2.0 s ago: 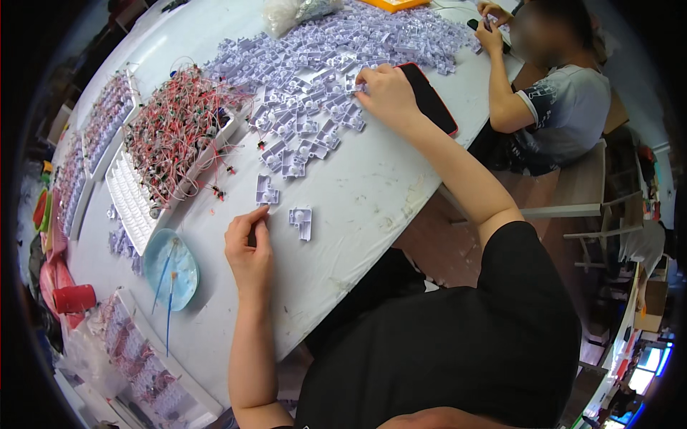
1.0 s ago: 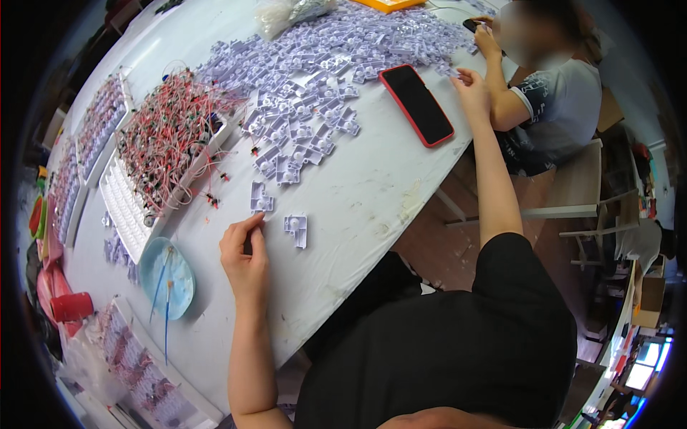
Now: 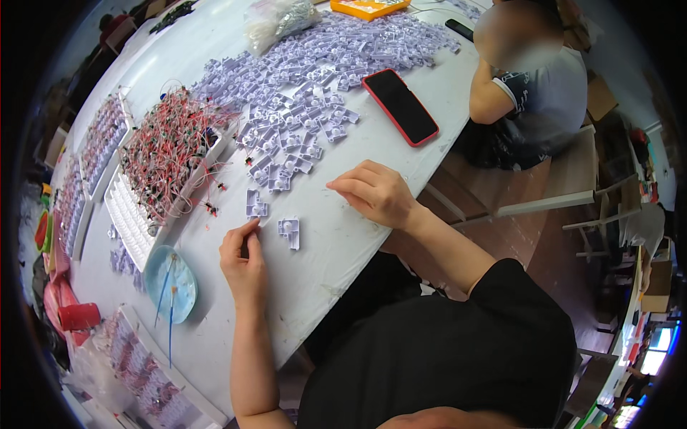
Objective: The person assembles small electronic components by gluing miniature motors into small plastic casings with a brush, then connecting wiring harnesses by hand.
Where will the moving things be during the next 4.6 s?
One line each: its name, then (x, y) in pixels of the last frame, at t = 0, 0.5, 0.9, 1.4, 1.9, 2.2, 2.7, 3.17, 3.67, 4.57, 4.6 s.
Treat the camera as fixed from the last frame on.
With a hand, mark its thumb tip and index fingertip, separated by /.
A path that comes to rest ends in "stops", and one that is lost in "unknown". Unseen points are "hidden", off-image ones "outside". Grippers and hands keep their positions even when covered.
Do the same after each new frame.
lavender plastic casing: (290, 232) (290, 232) (290, 232) (290, 232) (290, 232) (290, 232) (290, 232) (290, 232) (288, 253) (284, 279) (284, 279)
lavender plastic casing: (350, 116) (350, 116) (350, 116) (348, 129) (347, 142) (350, 144) (336, 146) stops
left hand: (253, 236)/(258, 223) (252, 236)/(255, 223) (252, 233)/(256, 221) (255, 232)/(259, 219) (259, 229)/(263, 219) (257, 231)/(263, 219) (256, 232)/(262, 220) (240, 262)/(234, 245) (253, 235)/(240, 221) (134, 245)/(127, 233) (123, 240)/(119, 232)
right hand: (344, 187)/(336, 180) (417, 47)/(430, 37) (416, 43)/(433, 37) (262, 132)/(261, 108) (336, 158)/(343, 131) (338, 154)/(348, 127) (335, 168)/(353, 139) (318, 244)/(303, 210) (301, 255)/(275, 236) (313, 258)/(292, 247) (316, 255)/(295, 244)

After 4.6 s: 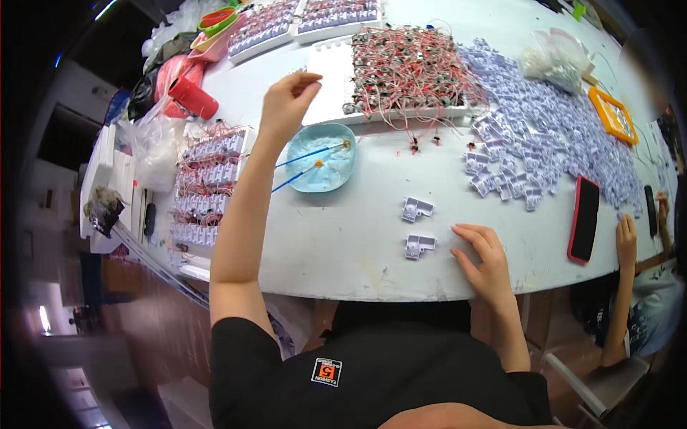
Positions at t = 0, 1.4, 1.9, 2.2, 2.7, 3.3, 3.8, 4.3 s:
small motor with wiring harness and speaker: (349, 108) (349, 105) (382, 137) (453, 220) (471, 226) (468, 223) (469, 221) (444, 238)
left hand: (318, 87)/(318, 78) (344, 112)/(347, 104) (368, 146)/(375, 130) (433, 211)/(444, 209) (457, 232)/(456, 217) (456, 230)/(464, 207) (455, 226)/(461, 210) (424, 240)/(437, 227)
right hand: (452, 253)/(452, 232) (454, 248)/(457, 226) (446, 233)/(452, 213) (443, 229)/(452, 207) (460, 231)/(472, 217) (463, 229)/(461, 206) (522, 211)/(489, 190) (448, 261)/(465, 223)

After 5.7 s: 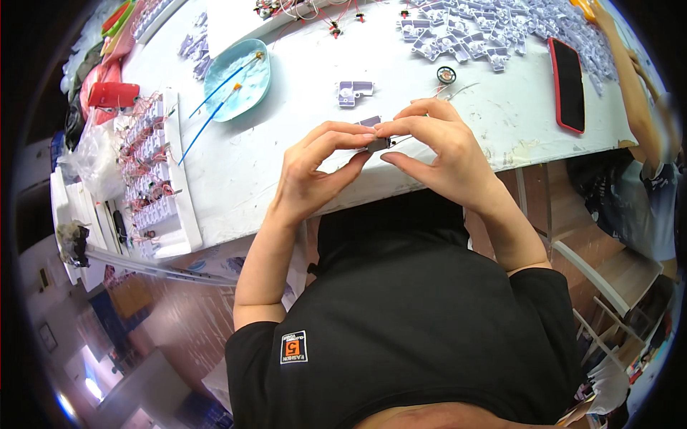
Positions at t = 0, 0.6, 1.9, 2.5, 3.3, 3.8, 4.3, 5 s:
small motor with wiring harness and speaker: (379, 143) (360, 83) stops
small motor with wiring harness and speaker: hidden hidden hidden hidden (265, 15) (241, 22) (262, 8) (241, 26)
left hand: (362, 152)/(369, 136) (339, 106)/(337, 73) (346, 110)/(338, 86) (222, 56)/(219, 43) (265, 15)/(262, 13) (232, 12)/(238, 12) (272, 8)/(261, 5) (250, 24)/(241, 28)
right hand: (392, 154)/(383, 131) (374, 83)/(370, 70) (377, 87)/(372, 81) (436, 134)/(426, 113) (410, 158)/(410, 134) (412, 160)/(410, 138) (414, 154)/(415, 138) (398, 161)/(398, 145)

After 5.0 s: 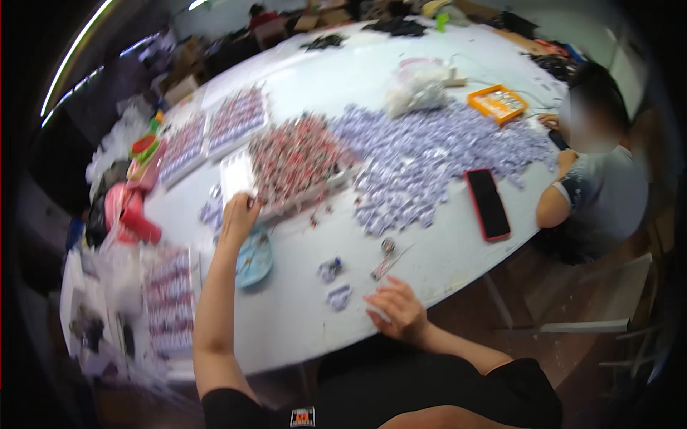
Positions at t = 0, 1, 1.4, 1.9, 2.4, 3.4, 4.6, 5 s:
small motor with wiring harness and speaker: (252, 202) (259, 185) (252, 185) (235, 195) (234, 225) (373, 298) (361, 294) (363, 297)
left hand: (259, 201)/(252, 203) (257, 192)/(250, 191) (248, 186)/(241, 186) (233, 197)/(225, 198) (238, 219)/(232, 219) (357, 300)/(355, 293) (354, 305)/(352, 291) (359, 308)/(355, 295)
right hand: (370, 309)/(367, 298) (376, 305)/(372, 293) (377, 305)/(373, 293) (377, 304)/(373, 292) (381, 305)/(377, 295) (423, 257)/(426, 247) (372, 300)/(364, 282) (378, 303)/(367, 289)

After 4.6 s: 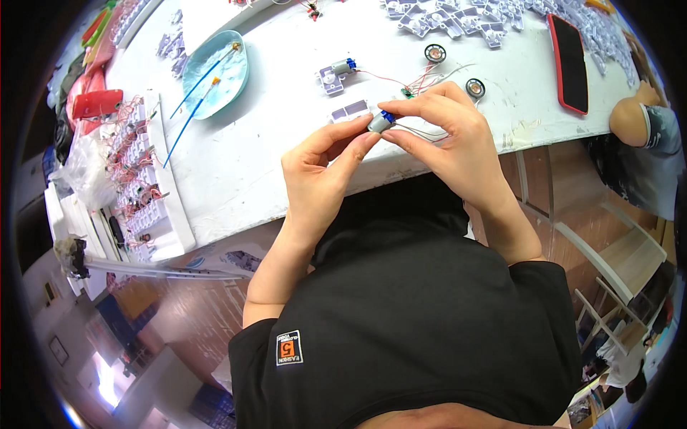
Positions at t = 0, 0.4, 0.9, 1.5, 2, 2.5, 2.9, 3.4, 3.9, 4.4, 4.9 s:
lavender plastic casing: (349, 113) (349, 113) (349, 113) (349, 119) (347, 129) stops
small motor with wiring harness and speaker: (381, 122) (385, 129) (375, 133) (361, 110) (356, 121) stops
blue-handled glue brush: (188, 121) (188, 121) (188, 121) (188, 121) (188, 121) (188, 121) (174, 116) (180, 78) (180, 76) (221, 81) (321, 120)
left hand: (369, 138)/(366, 117) (376, 145)/(372, 124) (363, 147)/(361, 128) (349, 138)/(340, 106) (349, 147)/(340, 118) (224, 130)/(226, 120) (161, 117)/(177, 107) (181, 66)/(190, 79) (174, 64)/(188, 74) (175, 82)/(209, 79) (295, 122)/(301, 127)
right hand: (398, 135)/(389, 105) (407, 141)/(394, 117) (411, 131)/(392, 106) (378, 114)/(370, 101) (371, 125)/(370, 118) (384, 143)/(370, 123) (487, 116)/(484, 99) (480, 117)/(483, 102) (480, 111)/(487, 94) (481, 98)/(488, 84) (423, 136)/(417, 115)

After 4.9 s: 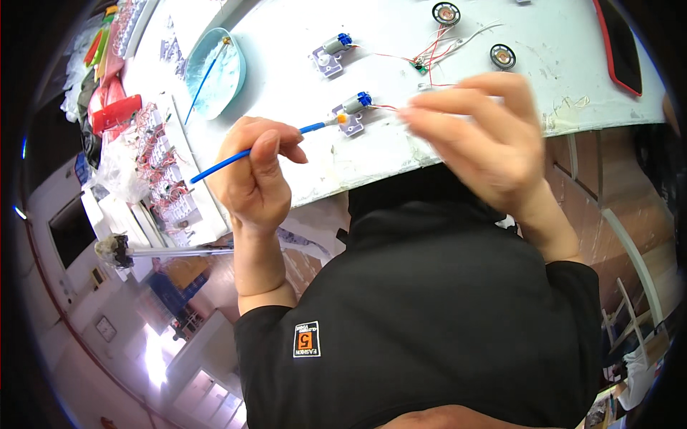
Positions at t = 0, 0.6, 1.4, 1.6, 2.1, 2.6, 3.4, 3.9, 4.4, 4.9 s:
blue-handled glue brush: (268, 146) (289, 158) (174, 100) (156, 120) (311, 177) (300, 189) (310, 185) (299, 161) (323, 188) (163, 124)
left hand: (264, 135)/(287, 128) (303, 138)/(304, 141) (167, 89)/(184, 95) (131, 125)/(155, 114) (337, 162)/(320, 151) (318, 180)/(309, 162) (333, 168)/(316, 165) (303, 149)/(306, 140) (327, 184)/(325, 164) (151, 120)/(171, 116)
right hand: (437, 119)/(424, 96) (377, 109)/(370, 99) (375, 108)/(368, 96) stops

